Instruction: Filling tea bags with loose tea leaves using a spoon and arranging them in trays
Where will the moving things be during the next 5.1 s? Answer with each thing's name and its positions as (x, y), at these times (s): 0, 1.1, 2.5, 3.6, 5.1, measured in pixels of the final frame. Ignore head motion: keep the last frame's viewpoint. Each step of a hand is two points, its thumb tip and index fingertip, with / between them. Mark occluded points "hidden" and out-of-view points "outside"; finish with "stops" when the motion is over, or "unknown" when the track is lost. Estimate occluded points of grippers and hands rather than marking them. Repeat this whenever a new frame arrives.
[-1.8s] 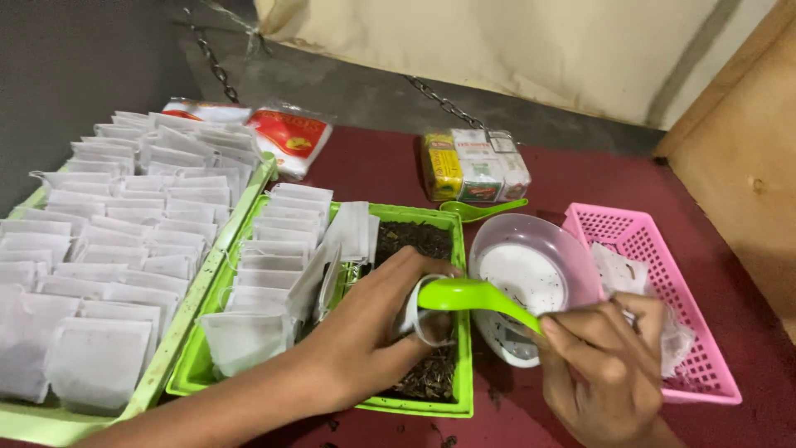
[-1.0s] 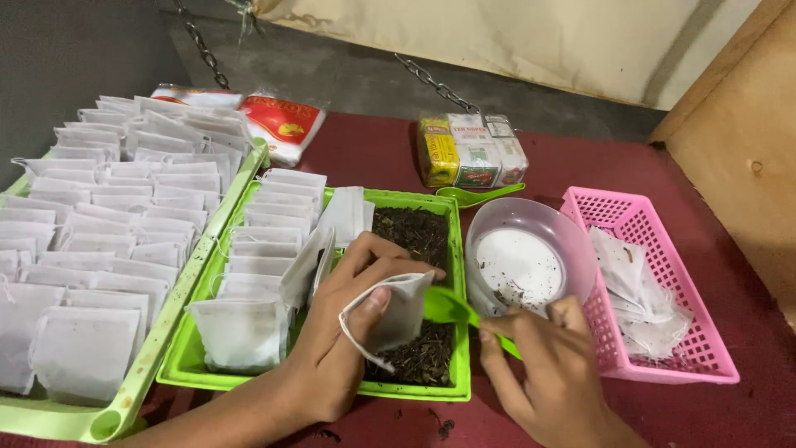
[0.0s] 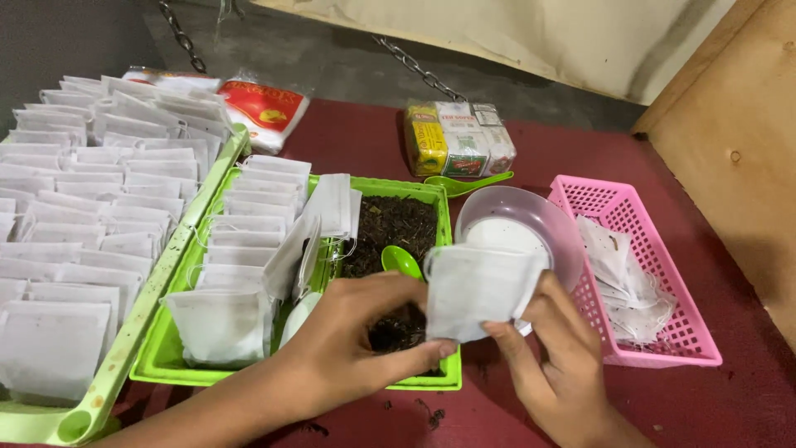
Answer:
green plastic spoon: (405, 265) (405, 265) (433, 290) (436, 277) (423, 283)
white drawstring tea bag with tea leaves: (481, 292) (527, 243) (511, 244) stops
bunch of flat empty white tea bags: (298, 319) (298, 319) (298, 319) (330, 339) (297, 284)
left hand: (451, 349)/(439, 326) (525, 242)/(524, 208) (382, 236)/(407, 255) (333, 323)/(353, 316) (285, 252)/(300, 243)
right hand: (491, 320)/(488, 303) (557, 259)/(577, 213) (475, 312)/(490, 304) (467, 307)/(471, 301) (469, 303)/(468, 299)

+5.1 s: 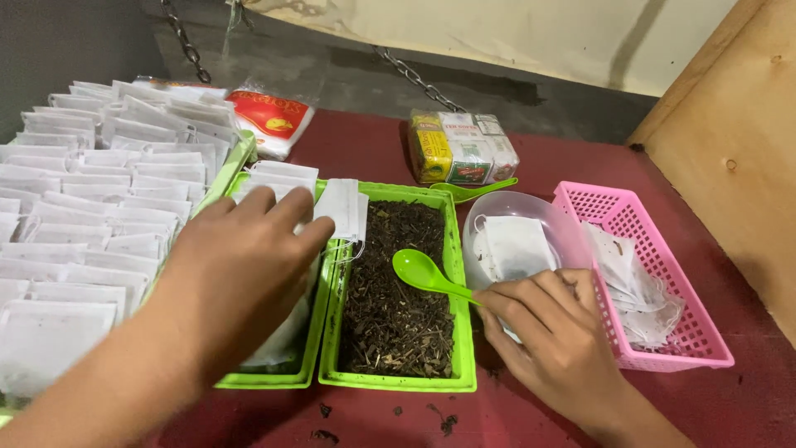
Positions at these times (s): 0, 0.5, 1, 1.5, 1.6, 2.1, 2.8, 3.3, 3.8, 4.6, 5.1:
green plastic spoon: (435, 280) (440, 282) (454, 277) (478, 288) (478, 291) (477, 300) (474, 297) (474, 297) (489, 289) (466, 329) (481, 332)
bunch of flat empty white tea bags: (306, 284) (280, 296) stops
left hand: (292, 254)/(308, 245) (418, 320)/(401, 291) (427, 334)/(424, 288) (434, 369)/(444, 276) (434, 372)/(445, 282) (435, 377)/(450, 288) (433, 368)/(451, 292) (433, 369)/(453, 292) (435, 365)/(459, 284) (435, 374)/(467, 318) (428, 368)/(445, 323)
right hand: (479, 304)/(478, 299) (475, 316)/(479, 309) (492, 311)/(485, 298) (537, 306)/(537, 311) (541, 311)/(542, 312) (531, 302)/(536, 307) (528, 306)/(531, 307) (497, 310)/(499, 311) (537, 300)/(535, 314) (499, 340)/(481, 331) (477, 346)/(452, 331)

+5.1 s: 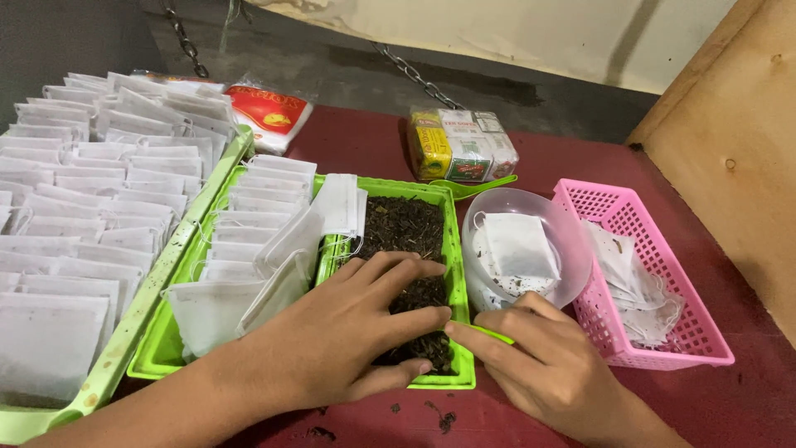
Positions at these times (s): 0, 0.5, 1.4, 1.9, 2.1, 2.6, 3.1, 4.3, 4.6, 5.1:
green plastic spoon: (480, 331) (476, 325) (487, 309) (479, 345) (467, 346) (460, 325) (454, 303) (438, 320) (431, 305) (427, 300)
left hand: (427, 366)/(445, 321) (427, 363)/(429, 322) (435, 423)/(457, 299) (430, 410)/(442, 327) (431, 410)/(433, 325) (433, 398)/(435, 310) (431, 397)/(438, 284) (432, 397)/(434, 309) (428, 396)/(426, 291) (428, 398)/(421, 298)
right hand: (477, 344)/(452, 329) (478, 338)/(445, 317) (516, 321)/(488, 308) (491, 364)/(475, 348) (489, 377)/(463, 350) (483, 352)/(454, 326) (479, 331)/(448, 304) (468, 346)/(450, 323) (474, 329)/(444, 303) (474, 328)/(442, 300)

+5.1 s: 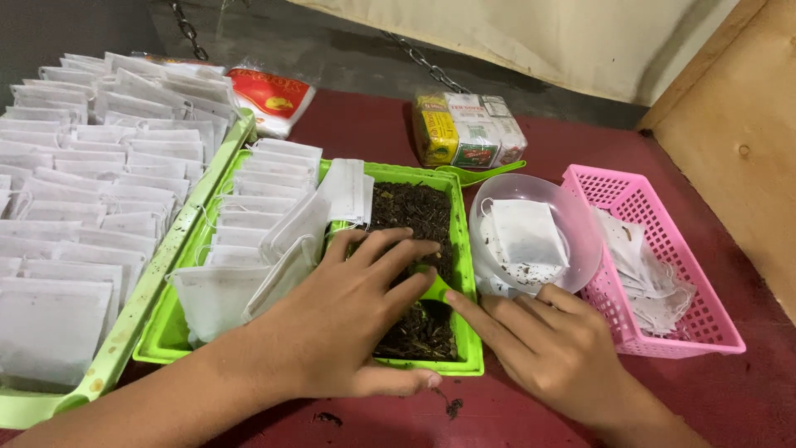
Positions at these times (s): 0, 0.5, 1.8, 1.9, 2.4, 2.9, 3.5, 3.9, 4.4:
green plastic spoon: (435, 289) (458, 316) (436, 280) (437, 280) (454, 320) (464, 338) (483, 337) (475, 349) (450, 299)
left hand: (436, 388)/(429, 287) (440, 386)/(461, 301) (433, 387)/(433, 269) (434, 387)/(435, 269) (436, 384)/(460, 309) (441, 388)/(470, 323) (430, 389)/(484, 316) (443, 385)/(478, 329) (440, 382)/(447, 284)
right hand: (484, 318)/(451, 289) (490, 336)/(474, 312) (484, 307)/(452, 277) (485, 306)/(453, 277) (490, 336)/(470, 312) (493, 374)/(480, 336) (518, 368)/(499, 343) (488, 374)/(488, 355) (482, 321)/(451, 300)

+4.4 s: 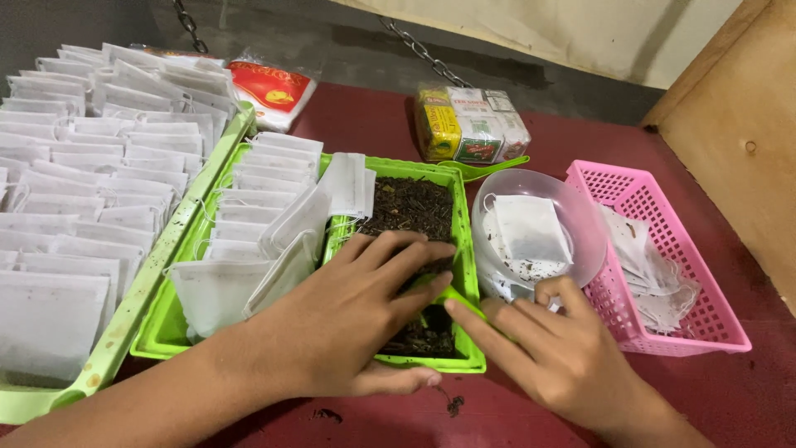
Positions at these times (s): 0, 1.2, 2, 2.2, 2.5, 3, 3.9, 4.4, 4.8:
green plastic spoon: (453, 296) (438, 274) (458, 328) (466, 331) (472, 267) (450, 267) (448, 324) (467, 247) (457, 255)
left hand: (442, 380)/(450, 282) (436, 386)/(446, 254) (440, 380)/(480, 316) (441, 381)/(481, 311) (446, 379)/(466, 252) (442, 385)/(445, 251) (441, 384)/(432, 319) (439, 382)/(448, 235) (439, 385)/(458, 249)
right hand: (485, 319)/(454, 298) (494, 302)/(450, 275) (482, 361)/(468, 341) (479, 372)/(469, 356) (532, 297)/(486, 276) (488, 298)/(462, 262) (492, 340)/(460, 314) (528, 265)/(484, 242) (509, 284)/(464, 260)

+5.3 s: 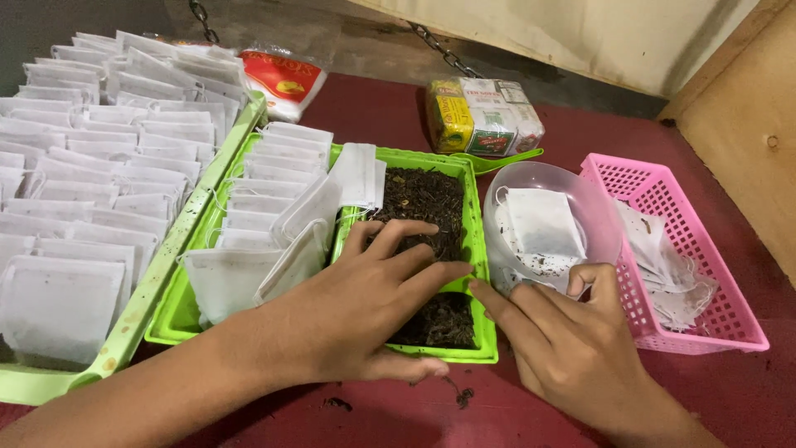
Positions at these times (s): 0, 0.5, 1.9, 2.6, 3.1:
green plastic spoon: (458, 284) (475, 253) (467, 251) (459, 258) (465, 260)
left hand: (448, 375)/(463, 274) (451, 379)/(465, 234) (449, 376)/(461, 247) (447, 375)/(456, 246) (447, 376)/(471, 262)
right hand: (504, 305)/(471, 279) (518, 288)/(496, 262) (535, 276)/(482, 256) (498, 284)/(472, 252) (520, 285)/(482, 263)

